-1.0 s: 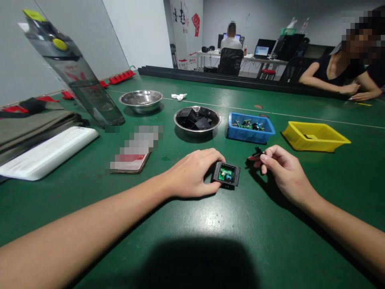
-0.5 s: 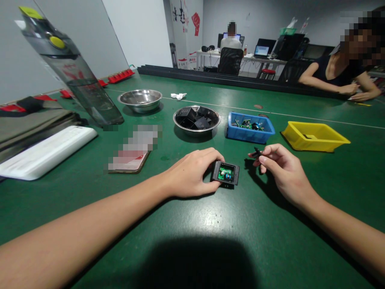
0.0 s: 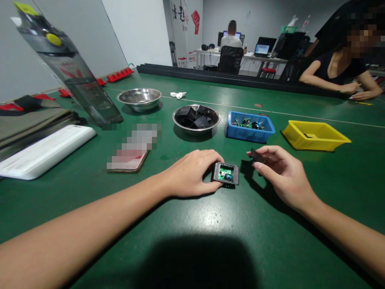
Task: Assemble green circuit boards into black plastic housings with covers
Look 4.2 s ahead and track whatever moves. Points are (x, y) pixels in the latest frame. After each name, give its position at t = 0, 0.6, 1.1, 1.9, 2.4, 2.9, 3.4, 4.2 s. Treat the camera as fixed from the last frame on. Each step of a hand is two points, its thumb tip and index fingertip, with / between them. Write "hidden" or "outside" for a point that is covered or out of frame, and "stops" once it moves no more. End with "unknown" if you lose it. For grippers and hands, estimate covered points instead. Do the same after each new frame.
black plastic housing with circuit board: (226, 174) (226, 183) (227, 184) (229, 183) (232, 180) (237, 174) (239, 180) (238, 184)
flat black plastic cover: (257, 157) (239, 183) (235, 183) (234, 182) (236, 179) (239, 174) (239, 182) (239, 187)
left hand: (219, 182)/(223, 169) (229, 196)/(231, 176) (230, 197)/(231, 177) (231, 196)/(231, 176) (231, 189)/(232, 173) (238, 179)/(241, 168) (241, 181)/(238, 173) (243, 181)/(238, 180)
right hand: (252, 165)/(255, 155) (241, 197)/(238, 179) (240, 197)/(235, 183) (242, 195)/(229, 184) (241, 183)/(237, 172) (243, 180)/(244, 168) (243, 182)/(239, 174) (242, 180)/(241, 180)

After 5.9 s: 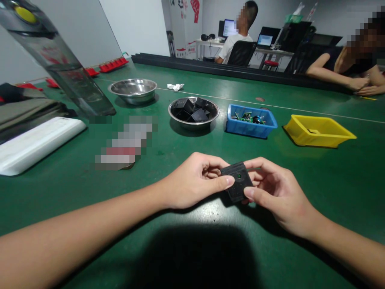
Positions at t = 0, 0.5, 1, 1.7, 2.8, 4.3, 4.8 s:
black plastic housing with circuit board: (236, 182) (213, 149) (201, 139) stops
flat black plastic cover: (238, 181) (214, 147) (201, 136) stops
black plastic housing marked SPD: hidden hidden hidden (199, 114) (216, 144) (230, 202) (230, 203)
blue bin of circuit boards: (251, 121) (251, 121) (251, 121) (251, 121) (251, 121) (251, 121) (263, 138)
left hand: (241, 182)/(238, 183) (215, 146)/(216, 154) (195, 136)/(189, 152) (194, 139)/(192, 155) (196, 140)/(188, 157) (225, 190)/(221, 187) (220, 161)/(225, 156)
right hand: (241, 191)/(238, 173) (232, 179)/(230, 155) (230, 165)/(225, 151) (197, 122)/(196, 110) (216, 157)/(226, 152) (261, 136)/(267, 134) (276, 162)/(281, 163)

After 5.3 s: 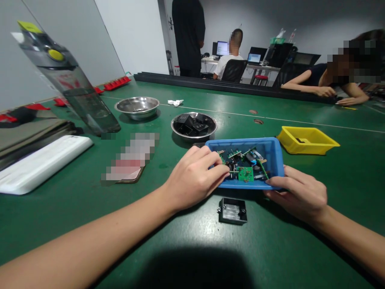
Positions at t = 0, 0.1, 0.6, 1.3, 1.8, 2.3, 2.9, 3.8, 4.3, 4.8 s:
blue bin of circuit boards: (245, 164) (245, 164) (255, 140) (255, 136) stops
green circuit board: (245, 173) (245, 174) (230, 161) (220, 178) stops
yellow bin of covers: (308, 140) (308, 140) (308, 140) (307, 140) (317, 142) (277, 146) (271, 152) (263, 160) (264, 155) (316, 142)
flat black plastic cover: hidden hidden hidden hidden hidden hidden hidden hidden (247, 171) (233, 177)
left hand: (228, 173)/(226, 172) (228, 174)/(227, 172) (219, 159)/(221, 163) (213, 170)/(203, 177) (212, 170)/(206, 177) (220, 166)/(224, 156) (242, 189)/(251, 176) (251, 188)/(251, 168) (231, 171)/(244, 165) (232, 176)/(231, 177)
right hand: (265, 185)/(268, 188) (265, 185)/(268, 187) (268, 159)/(273, 160) (288, 147)/(294, 139) (301, 152)/(313, 150) (272, 180)/(273, 177) (262, 191)/(258, 190) (259, 202)/(251, 201) (258, 194)/(257, 194) (298, 147)/(310, 145)

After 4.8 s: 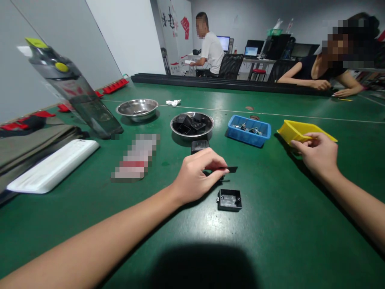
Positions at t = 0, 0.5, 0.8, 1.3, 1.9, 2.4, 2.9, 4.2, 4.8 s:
black plastic housing marked SPD: (230, 200) (230, 200) (230, 200) (230, 200) (238, 180) (235, 190) (232, 192) (232, 192) (230, 188)
green circuit board: (224, 180) (224, 180) (218, 174) (217, 171) (217, 167) (219, 162) (217, 167) (242, 178) (251, 156)
flat black plastic cover: (227, 170) (232, 182) (236, 166) (240, 162) stops
left hand: (226, 169)/(225, 170) (218, 169)/(230, 169) (220, 179)/(225, 174) (218, 175)/(225, 167) (219, 173)/(222, 163) (232, 199)/(228, 178) (217, 173)/(215, 168) (231, 179)/(233, 175) (225, 195)/(230, 182)
right hand: (289, 141)/(301, 138) (252, 175)/(247, 171) (241, 175)/(235, 171) (235, 211)/(231, 190) (240, 187)/(237, 176) (238, 201)/(236, 186) (240, 206)/(233, 186) (243, 187)/(237, 172) (250, 162)/(250, 156)

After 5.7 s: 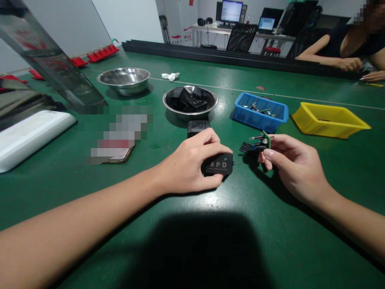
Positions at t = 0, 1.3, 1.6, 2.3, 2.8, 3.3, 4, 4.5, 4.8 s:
black plastic housing marked SPD: (218, 165) (221, 166) (220, 165) (222, 163) (223, 162) (224, 163) (224, 160) (226, 158) (227, 157)
left hand: (221, 172)/(233, 156) (222, 174)/(232, 159) (223, 174)/(232, 159) (225, 175)/(227, 158) (225, 173)/(210, 168) (224, 172)/(213, 167) (226, 170)/(220, 163) (225, 166)/(225, 161) (224, 167)/(217, 163)

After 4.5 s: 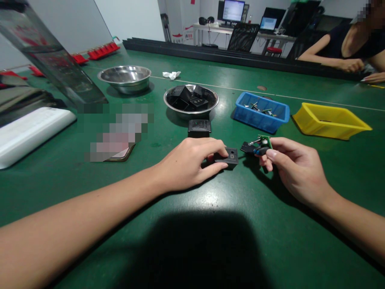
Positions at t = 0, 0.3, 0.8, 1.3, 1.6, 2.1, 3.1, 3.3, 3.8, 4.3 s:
left hand: (226, 166)/(225, 160) (225, 167)/(218, 163) (225, 170)/(221, 160) (224, 169)/(211, 171) (224, 169)/(210, 171) (224, 169)/(210, 171) (225, 169)/(220, 162) (225, 169)/(228, 154) (225, 169)/(218, 163) (225, 168)/(211, 170)

